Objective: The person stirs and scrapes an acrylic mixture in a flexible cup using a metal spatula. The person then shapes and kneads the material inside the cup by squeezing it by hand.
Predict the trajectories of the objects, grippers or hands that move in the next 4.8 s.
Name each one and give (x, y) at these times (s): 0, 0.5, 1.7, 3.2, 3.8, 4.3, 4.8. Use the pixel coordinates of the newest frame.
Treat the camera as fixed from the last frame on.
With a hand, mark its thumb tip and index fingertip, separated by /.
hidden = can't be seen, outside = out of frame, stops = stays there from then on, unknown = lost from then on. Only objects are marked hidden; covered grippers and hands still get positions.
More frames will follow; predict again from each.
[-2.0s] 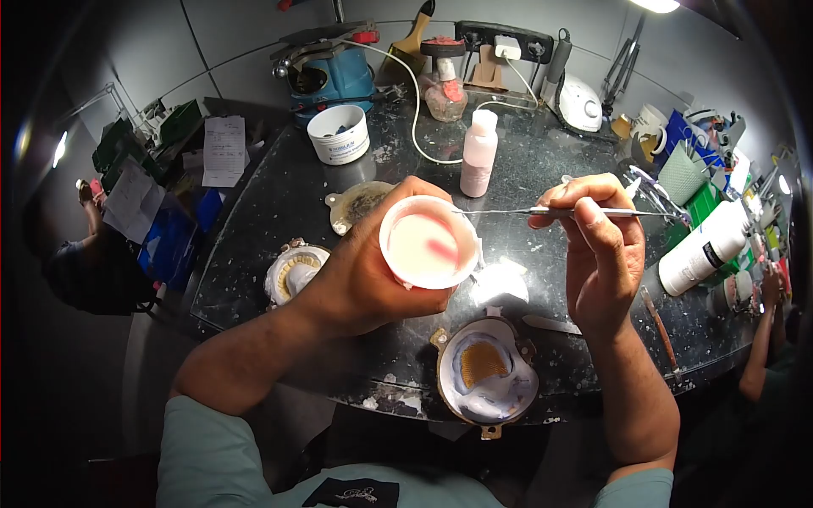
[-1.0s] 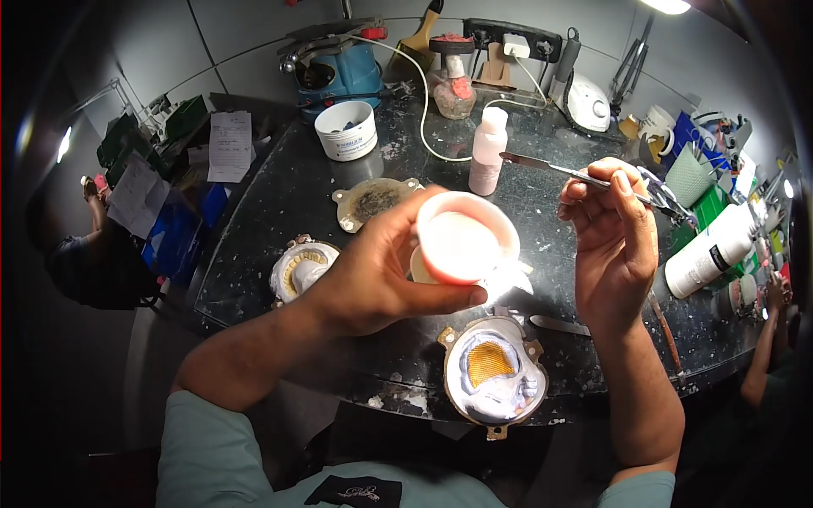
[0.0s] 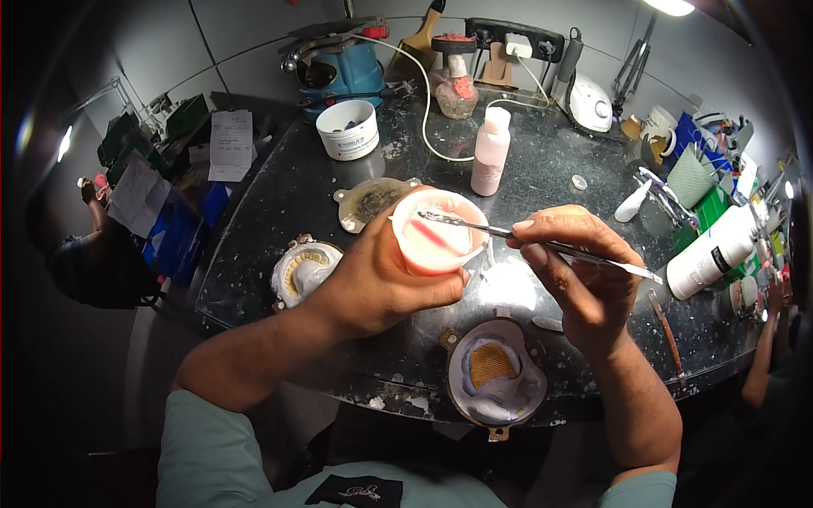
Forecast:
metal spatula: (540, 243) (535, 244) (537, 241) (563, 201) (565, 206) (567, 190) (582, 199)
left hand: (468, 289)/(458, 215) (471, 293)/(462, 221) (475, 280)/(464, 217) (449, 305)/(482, 218) (445, 263)/(466, 194) (450, 269)/(450, 167) (461, 289)/(472, 201)
right hand: (520, 257)/(524, 230) (514, 259)/(514, 234) (517, 250)/(518, 228) (550, 205)/(546, 185) (548, 203)/(537, 185) (577, 194)/(553, 177) (599, 196)/(568, 179)

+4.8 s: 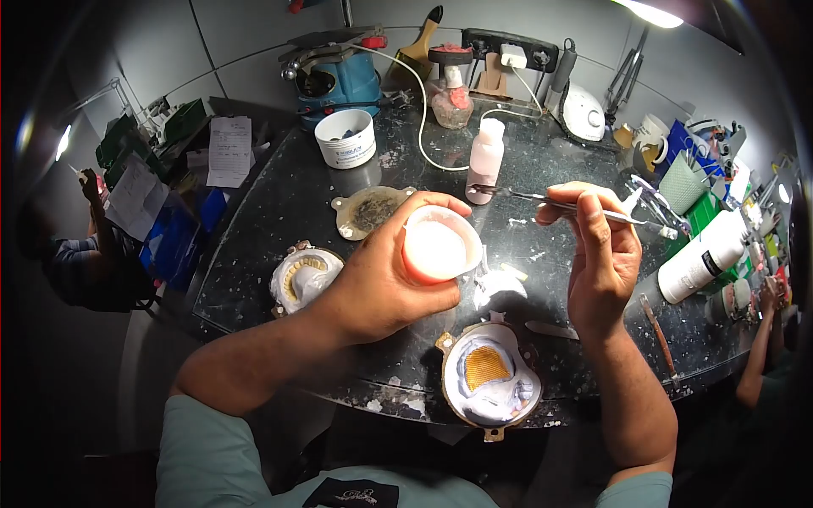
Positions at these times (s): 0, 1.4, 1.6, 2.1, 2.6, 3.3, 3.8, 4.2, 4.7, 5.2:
translucent flexible mixing cup with pink acrylic: (441, 245) (436, 240) (436, 242) (437, 245) (437, 245) (436, 243) (433, 238) (429, 235) (434, 248) (421, 233)
metal spatula: (572, 207) (526, 264) (525, 263) (527, 264) (527, 261) (530, 255) (532, 250) (535, 254) (570, 201) (576, 211)
left hand: (456, 293)/(467, 210) (474, 284)/(455, 225) (469, 286)/(458, 227) (471, 294)/(463, 230) (467, 295)/(460, 231) (466, 296)/(461, 229) (466, 287)/(458, 222) (463, 282)/(456, 223) (464, 305)/(477, 221) (455, 280)/(452, 187)
right hand: (588, 204)/(559, 188) (502, 271)/(502, 251) (502, 274)/(505, 250) (503, 275)/(502, 252) (505, 269)/(505, 250) (505, 262)/(504, 242) (507, 257)/(508, 238) (510, 255)/(511, 238) (568, 198)/(555, 179) (574, 194)/(558, 201)

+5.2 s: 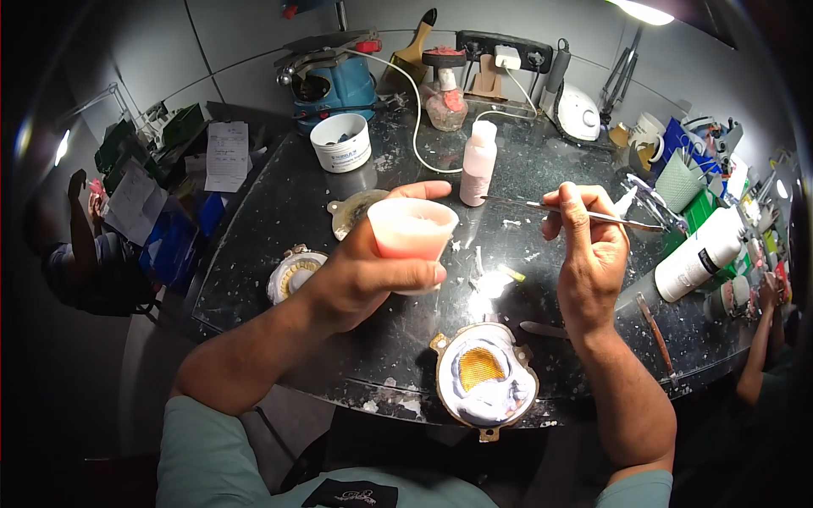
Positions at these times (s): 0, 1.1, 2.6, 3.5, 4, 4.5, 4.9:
translucent flexible mixing cup with pink acrylic: (413, 235) (436, 260) (443, 252) (445, 252) (445, 252) (440, 247) (434, 233)
metal spatula: (568, 211) (571, 197) (551, 251) (550, 248) (546, 252) (572, 211) (573, 217)
left hand: (446, 281)/(444, 189) (455, 308)/(460, 230) (466, 310)/(471, 245) (461, 308)/(471, 243) (462, 309)/(471, 242) (464, 304)/(466, 246) (456, 287)/(456, 219)
right hand: (565, 195)/(550, 202) (568, 206)/(562, 180) (546, 266)/(542, 240) (533, 256)/(530, 233) (530, 260)/(522, 238) (557, 210)/(550, 194) (576, 221)/(565, 197)

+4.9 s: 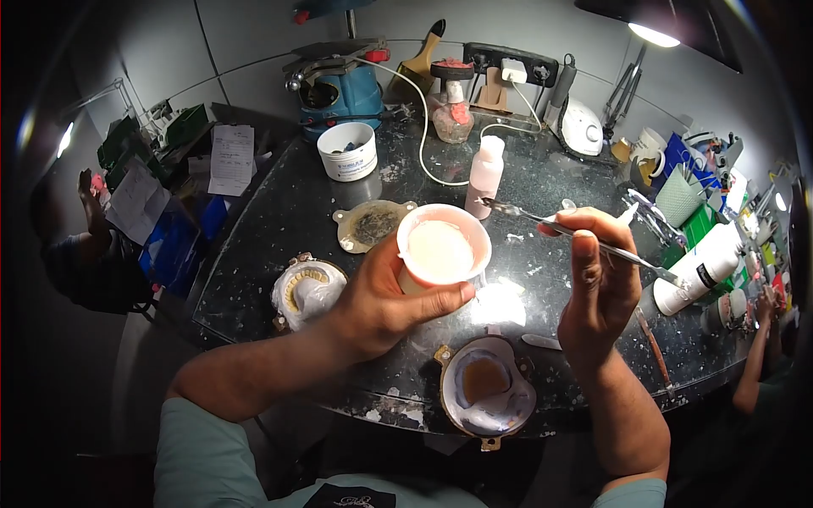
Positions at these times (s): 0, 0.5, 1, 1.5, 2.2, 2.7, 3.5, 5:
translucent flexible mixing cup with pink acrylic: (443, 248) (435, 242) (430, 245) (436, 252) (420, 237) (406, 232) (384, 222) (445, 250)
metal spatula: (579, 236) (595, 234) (556, 233) (585, 223) (578, 243) (569, 257) (555, 274) (564, 273)
left hand: (464, 300)/(464, 234) (451, 285)/(460, 202) (441, 294)/(466, 211) (450, 301)/(472, 215) (437, 279)/(459, 196) (415, 270)/(452, 191) (380, 252)/(438, 171) (476, 300)/(460, 227)
right hand: (582, 240)/(572, 216) (576, 227)/(556, 231) (556, 233)/(533, 214) (592, 220)/(563, 204) (594, 240)/(566, 227) (561, 258)/(542, 238) (533, 269)/(525, 247) (552, 281)/(545, 256)

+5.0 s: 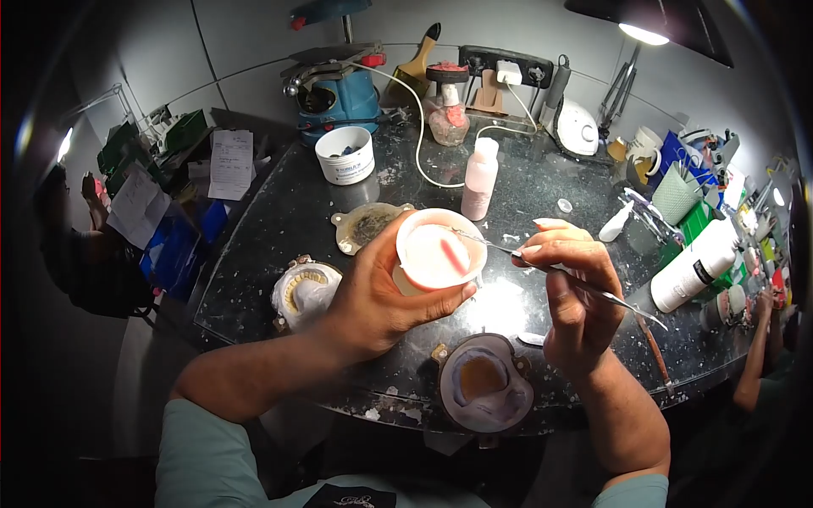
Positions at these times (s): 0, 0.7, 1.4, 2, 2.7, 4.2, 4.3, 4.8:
translucent flexible mixing cup with pink acrylic: (440, 250) (440, 251) (442, 252) (432, 242) (412, 239) (435, 248) (433, 247) (428, 246)
metal spatula: (556, 271) (550, 270) (547, 277) (580, 252) (587, 235) (568, 222) (574, 238) (556, 261)
left hand: (471, 299)/(455, 228) (470, 301)/(455, 233) (471, 301)/(459, 237) (457, 287)/(457, 235) (443, 280)/(447, 208) (435, 283)/(435, 208) (431, 273)/(435, 208) (438, 254)/(442, 204)
right hand: (545, 279)/(537, 254) (531, 272)/(520, 250) (527, 277)/(518, 256) (556, 241)/(551, 220) (575, 227)/(550, 220) (581, 219)/(567, 202) (554, 242)/(550, 220) (523, 263)/(516, 242)

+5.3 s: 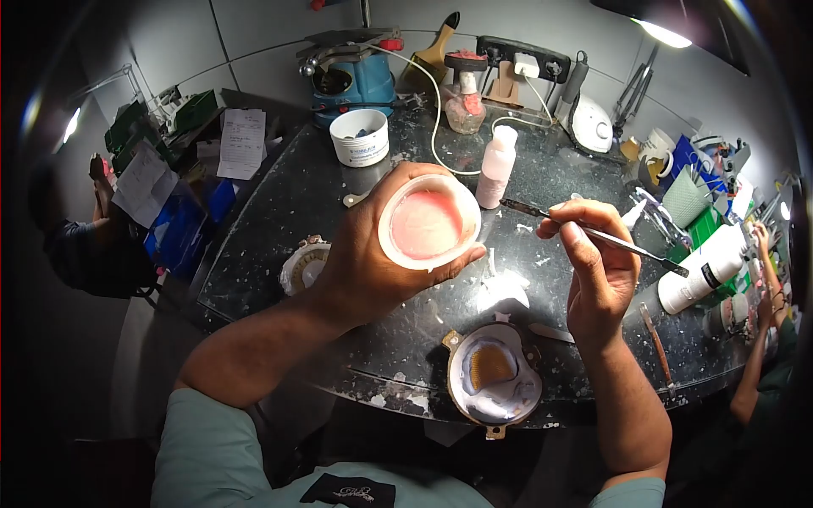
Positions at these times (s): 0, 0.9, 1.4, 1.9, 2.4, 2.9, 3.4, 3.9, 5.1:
translucent flexible mixing cup with pink acrylic: (429, 222) (434, 223) (453, 250) (456, 256) stops
metal spatula: (594, 234) (591, 228) (555, 278) stops
left hand: (469, 255)/(451, 195) (464, 262)/(450, 206) (482, 289)/(475, 206) (483, 289)/(478, 207) (481, 289)/(478, 211) stops
right hand: (568, 234)/(559, 212) (569, 226)/(561, 204) (522, 274)/(523, 251) (519, 274)/(515, 254) stops

